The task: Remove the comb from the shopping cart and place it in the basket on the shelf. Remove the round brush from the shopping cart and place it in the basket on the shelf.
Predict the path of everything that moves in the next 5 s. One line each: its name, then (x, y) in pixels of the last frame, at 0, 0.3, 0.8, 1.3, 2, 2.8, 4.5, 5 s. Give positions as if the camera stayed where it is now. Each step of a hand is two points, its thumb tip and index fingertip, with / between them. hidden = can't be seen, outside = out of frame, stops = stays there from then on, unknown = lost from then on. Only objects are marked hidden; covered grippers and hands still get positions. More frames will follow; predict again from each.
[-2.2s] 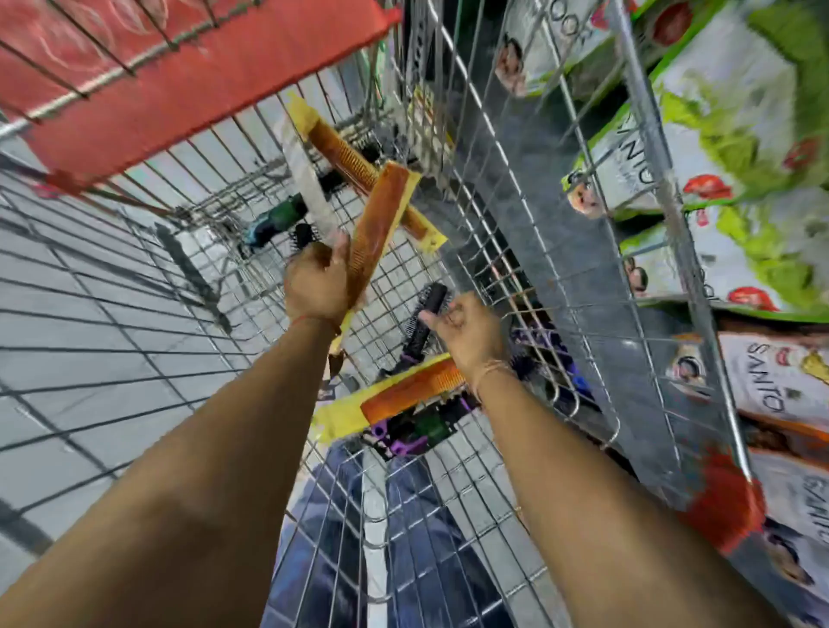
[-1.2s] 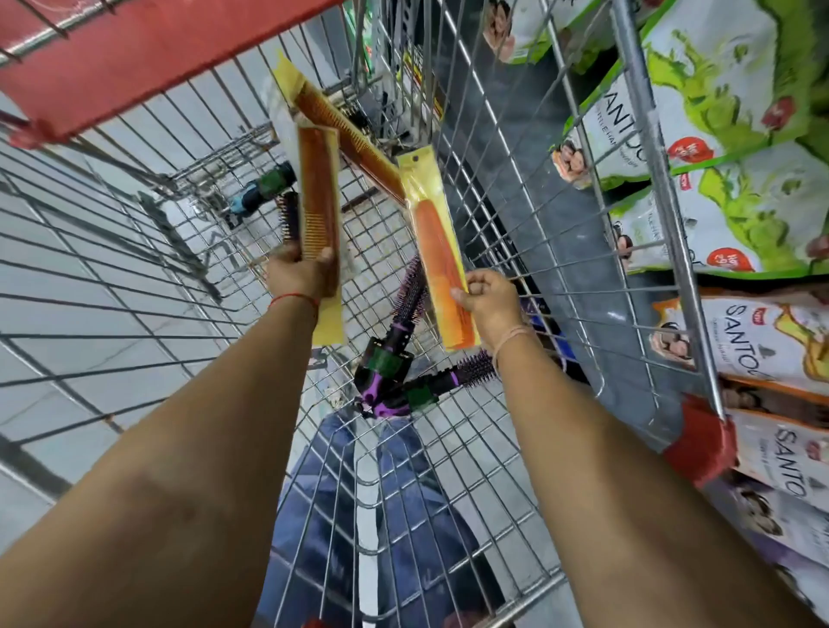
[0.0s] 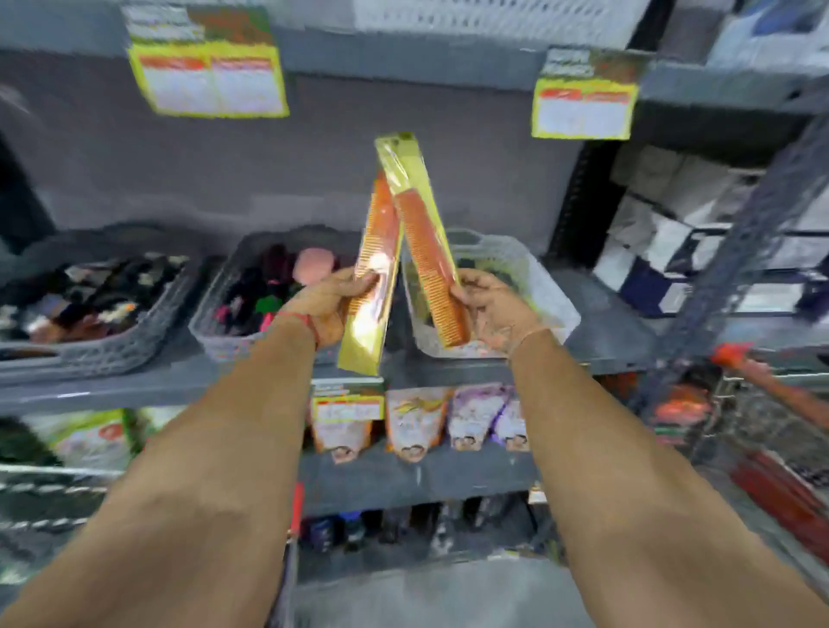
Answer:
orange comb in yellow sleeve: (374, 269) (427, 259) (441, 293) stops
orange comb in yellow sleeve: (425, 243) (524, 257) (515, 284) hidden hidden hidden hidden hidden
purple-handled round brush: outside outside outside outside outside outside (266, 285) hidden
purple-handled round brush: outside outside outside outside outside outside (341, 292) (342, 304)
left hand: (370, 285)/(390, 287) (431, 265)/(410, 249) (445, 276)/(434, 278) outside/(29, 390) outside outside (245, 284)/(244, 283) (101, 301)/(121, 320)
right hand: (450, 297)/(448, 280) (537, 274)/(537, 265) (518, 278)/(518, 287) (179, 283)/(193, 309) outside/(199, 622) outside/(223, 593) (354, 296)/(360, 298) (180, 248)/(198, 269)

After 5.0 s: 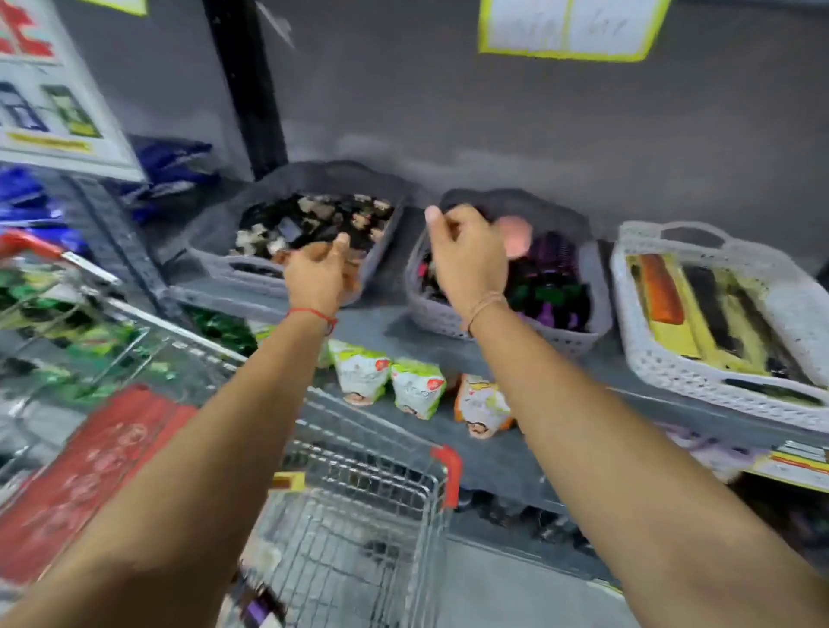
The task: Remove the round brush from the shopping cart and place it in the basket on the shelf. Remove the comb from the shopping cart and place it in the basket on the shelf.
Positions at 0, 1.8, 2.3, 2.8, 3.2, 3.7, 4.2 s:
orange comb in yellow sleeve: (282, 482) (318, 402) (736, 283) (772, 319) stops
orange comb in white-backed yellow sleeve: hidden (275, 436) (480, 373) (681, 310) (674, 315) stops
left hand: (343, 241)/(356, 264) (277, 472)/(279, 467) unknown
right hand: (433, 205)/(437, 229) (317, 468)/(316, 461) (723, 327)/(739, 309) (783, 340)/(768, 326) (716, 232)/(701, 243) (282, 383)/(288, 396) (274, 479)/(275, 480)

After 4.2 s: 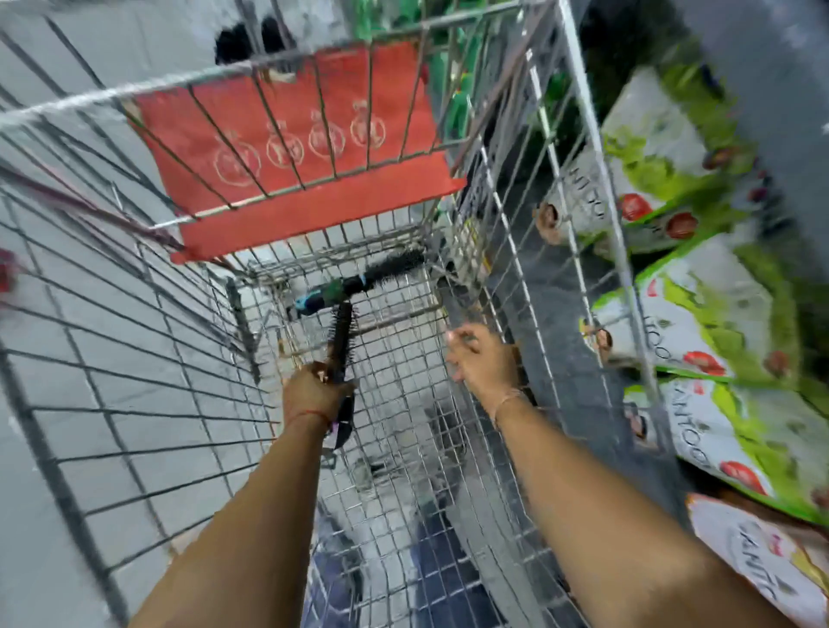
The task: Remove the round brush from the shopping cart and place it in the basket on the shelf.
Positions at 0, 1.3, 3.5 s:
purple-handled round brush: (338, 375) (298, 357) hidden
teal-handled round brush: (354, 285) (390, 319) hidden
left hand: (360, 379)/(333, 376) (297, 388)/(293, 369) outside
right hand: (444, 336)/(444, 339) (392, 302)/(382, 292) unknown

